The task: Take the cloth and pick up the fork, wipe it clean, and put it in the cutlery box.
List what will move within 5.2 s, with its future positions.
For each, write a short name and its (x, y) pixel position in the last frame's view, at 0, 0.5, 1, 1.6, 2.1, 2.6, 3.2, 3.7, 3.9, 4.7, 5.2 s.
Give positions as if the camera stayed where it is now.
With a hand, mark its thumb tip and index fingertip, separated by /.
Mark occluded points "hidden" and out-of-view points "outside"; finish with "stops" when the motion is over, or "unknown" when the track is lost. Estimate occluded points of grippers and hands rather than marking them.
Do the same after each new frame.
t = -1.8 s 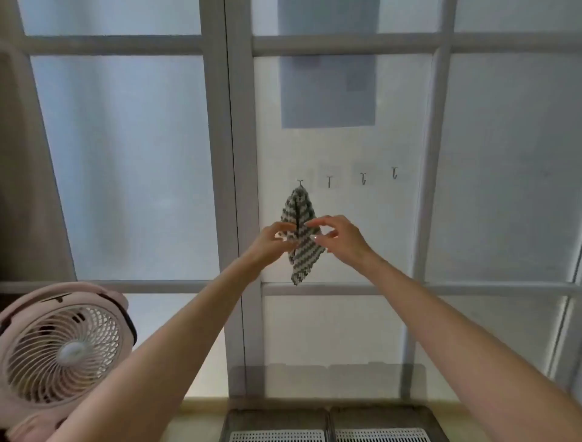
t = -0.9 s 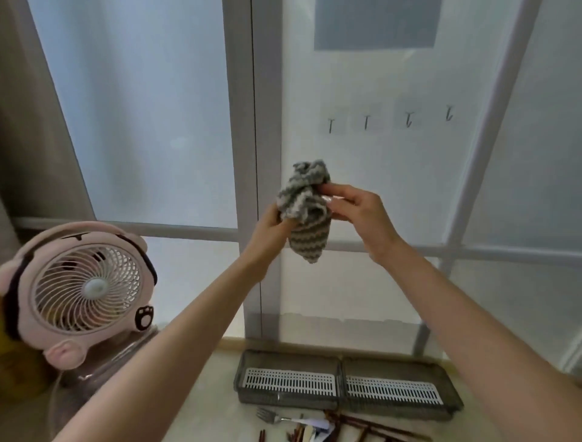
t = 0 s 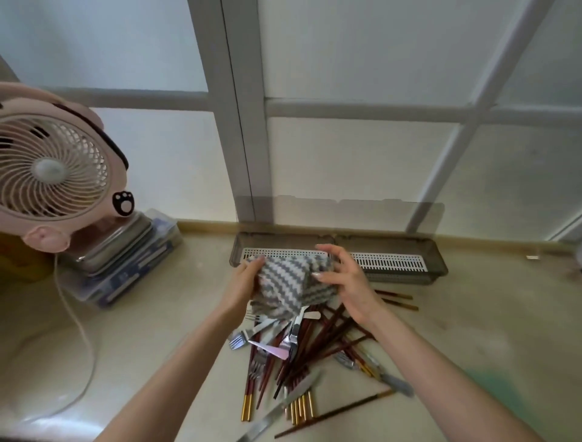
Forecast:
grey and white zigzag cloth: (289, 284) (246, 312) (214, 315) (221, 318) (237, 320) (263, 317) (266, 314) (268, 322) (273, 326) (245, 328) (249, 328)
pink-handled fork: (261, 346) (261, 346) (247, 346) (282, 298) (260, 324) (285, 331) (268, 316) (257, 307) (259, 296) (281, 250) (288, 251)
left hand: (266, 257)/(272, 270) (229, 279)/(245, 299) (201, 325)/(215, 300) (215, 327)/(224, 302) (245, 312)/(255, 312) (256, 310)/(264, 307) (258, 301)/(271, 307) (263, 318)/(278, 323) (269, 330)/(279, 335) (254, 330)/(259, 320) (244, 329)/(256, 328)
right hand: (313, 281)/(313, 253) (277, 320)/(282, 316) (272, 349)/(274, 349) (311, 309)/(309, 311) (287, 349)/(287, 351) (288, 337)/(280, 352) (279, 322)/(270, 331) (266, 342)/(263, 341) (283, 338)/(283, 346) (285, 244)/(286, 235) (294, 289)/(292, 287)

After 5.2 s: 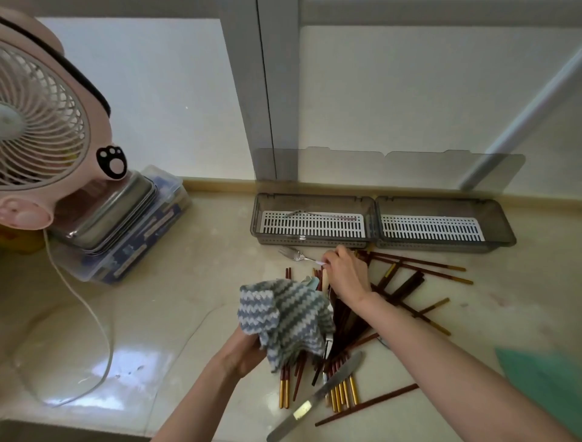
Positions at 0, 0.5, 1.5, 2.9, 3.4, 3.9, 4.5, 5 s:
grey and white zigzag cloth: (286, 319) (281, 288) (276, 262) (237, 284) (244, 293) (269, 275) (258, 270) (276, 275)
lavender-handled fork: (315, 261) (300, 276) (278, 276) (321, 225) stops
steel fork: (268, 328) (268, 328) (268, 328) (276, 313) (291, 261) (282, 279) (300, 262) (300, 273)
left hand: (285, 332)/(292, 314) (286, 271)/(302, 276) (269, 261)/(281, 254) (226, 267)/(242, 266) (239, 281)/(243, 276) (268, 276)/(271, 268) (265, 264)/(259, 256) (262, 268)/(277, 262)
right hand: (328, 261)/(325, 257) (309, 278)/(307, 283) (299, 309)/(286, 282) (289, 305)/(279, 290) (292, 277)/(299, 276) (285, 286)/(285, 294) (305, 277)/(298, 277) (300, 281)/(298, 283)

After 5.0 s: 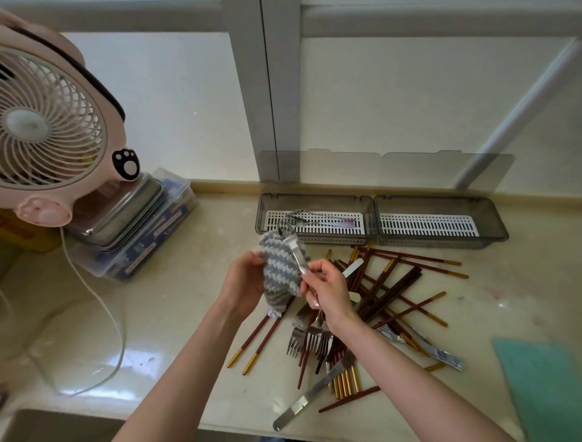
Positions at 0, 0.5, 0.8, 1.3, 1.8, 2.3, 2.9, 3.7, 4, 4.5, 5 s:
grey and white zigzag cloth: (280, 269) (282, 266) (279, 257) (291, 275) (276, 283) (265, 276) (285, 270) (296, 270) (287, 261) (304, 262) (313, 268)
steel fork: (303, 265) (297, 280) (279, 249) (298, 227) (329, 212) (323, 227) stops
steel fork: (325, 330) (325, 330) (325, 330) (325, 330) (325, 330) (326, 312) (313, 273) (315, 274) (294, 258) (301, 246) (296, 227)
left hand: (267, 262)/(281, 256) (281, 263)/(291, 260) (276, 251)/(286, 245) (292, 257)/(296, 260) (270, 264)/(279, 261) (264, 264)/(277, 266) (287, 259)/(300, 255) (297, 263)/(305, 261) (285, 246)/(293, 253) (304, 255)/(309, 260) (312, 262)/(319, 264)
right hand: (303, 274)/(301, 276) (294, 275)/(287, 278) (300, 286)/(293, 278) (322, 244)/(325, 240) (324, 218)/(323, 205) (335, 305)/(318, 311) (303, 279)/(308, 273) (305, 263)/(307, 265) (300, 280)/(296, 270) (309, 270)/(307, 273) (322, 271)/(330, 264)

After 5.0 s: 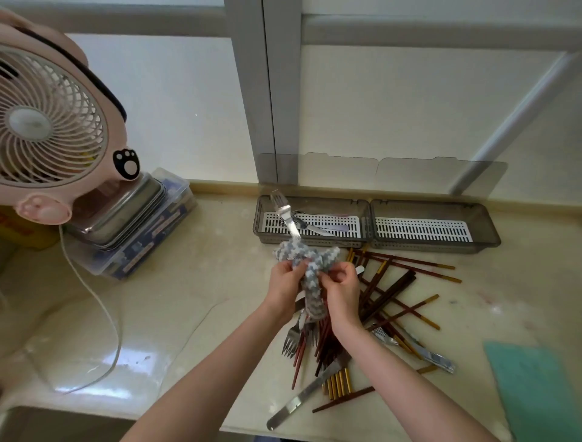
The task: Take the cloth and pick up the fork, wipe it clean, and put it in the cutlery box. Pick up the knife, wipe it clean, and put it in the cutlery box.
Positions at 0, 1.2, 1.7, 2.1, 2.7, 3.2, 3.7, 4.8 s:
grey and white zigzag cloth: (309, 270) (267, 294) (265, 288) (292, 278) (285, 259) (295, 262) (295, 264) (298, 287)
steel fork: (293, 230) (323, 227) stops
steel table knife: hidden (325, 290) (352, 275) (330, 245) (312, 272) (322, 249) (294, 259) (321, 196)
left hand: (308, 263)/(315, 266) (265, 270)/(273, 281) (265, 266)/(277, 272) (290, 258)/(302, 263) (287, 251)/(282, 250) (298, 257)/(302, 255) (290, 249)/(298, 253) (297, 271)/(298, 276)
right hand: (318, 273)/(326, 266) (334, 292)/(329, 282) (363, 262)/(362, 268) (345, 255)/(341, 254) (314, 277)/(318, 280) (330, 261)/(333, 266) (311, 307)/(305, 271) (333, 200)/(328, 198)

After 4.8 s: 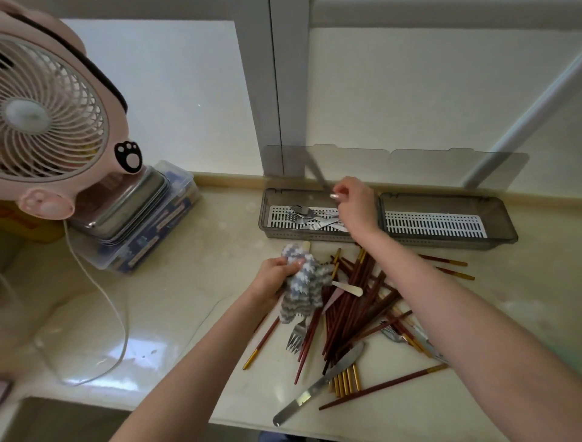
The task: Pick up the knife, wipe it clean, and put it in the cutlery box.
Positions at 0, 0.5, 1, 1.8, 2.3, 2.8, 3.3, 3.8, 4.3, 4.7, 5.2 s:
grey and white zigzag cloth: (304, 283) (267, 279) (277, 273) (294, 266) (309, 271) (304, 278) (315, 292) (250, 295) (248, 302) (257, 293) (298, 304)
steel table knife: (328, 190) (332, 227) stops
cream-handled fork: (331, 283) (331, 283) (360, 278) (319, 286) (314, 281) (295, 258) (324, 245) (334, 219) (322, 224) (322, 224) hidden
yellow-handled fork: (303, 277) (303, 277) (303, 277) (303, 277) (303, 277) (303, 277) (303, 277) (303, 277) (303, 283) (308, 262) (314, 318)
left hand: (303, 267)/(305, 272) (262, 260)/(270, 261) (266, 253)/(280, 256) (297, 250)/(292, 246) (301, 254)/(306, 255) (302, 266)/(307, 269) (333, 297)/(324, 288) (244, 280)/(254, 280) (239, 285)/(253, 282) (250, 279)/(262, 272) (306, 294)/(311, 296)
right hand: (341, 194)/(335, 192) (320, 264)/(321, 261) (366, 276)/(366, 274) (313, 291)/(316, 297) (311, 280)/(306, 279) (316, 290)/(321, 281) (313, 255)/(311, 249) (335, 221)/(330, 212) (319, 279)/(307, 279) (323, 268)/(321, 265) (310, 320)/(309, 318)

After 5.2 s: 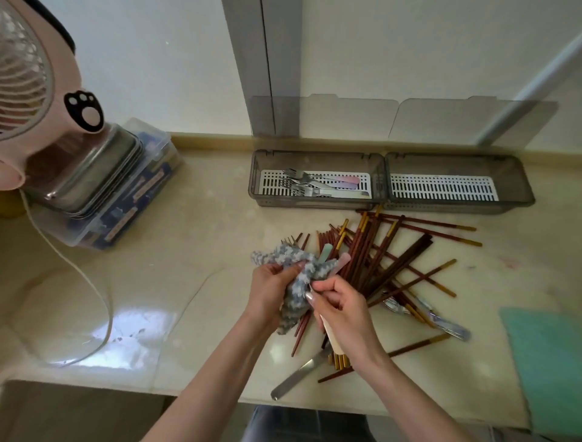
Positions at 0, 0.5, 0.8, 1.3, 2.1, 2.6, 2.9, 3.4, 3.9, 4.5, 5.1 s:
grey and white zigzag cloth: (296, 278) (292, 261) (297, 265) (309, 261) (322, 264) (277, 270) (260, 269) (255, 268) (286, 266) (290, 269) (310, 267)
yellow-handled fork: (315, 299) (328, 275) (299, 267) (299, 238) (322, 208) (327, 193) (333, 193) stops
mint-handled fork: (316, 272) (316, 272) (316, 272) (316, 272) (316, 272) (316, 272) (310, 287) (319, 235) (300, 271) (311, 264) (301, 232)
left hand: (304, 268)/(309, 269) (297, 262)/(303, 265) (292, 251)/(306, 256) (304, 252)/(318, 258) (326, 253)/(318, 266) (276, 256)/(276, 254) (256, 257)/(263, 253) (244, 256)/(264, 254) (291, 254)/(293, 257) (291, 260)/(300, 264) (306, 257)/(316, 260)
right hand: (309, 296)/(308, 294) (326, 283)/(329, 291) (307, 315)/(301, 275) (312, 268)/(325, 268) (310, 214)/(311, 217) (323, 190)/(319, 174) (313, 279)/(303, 276) (324, 236)/(326, 237) (301, 279)/(297, 270) (313, 273)/(314, 275) (304, 282)/(316, 267)

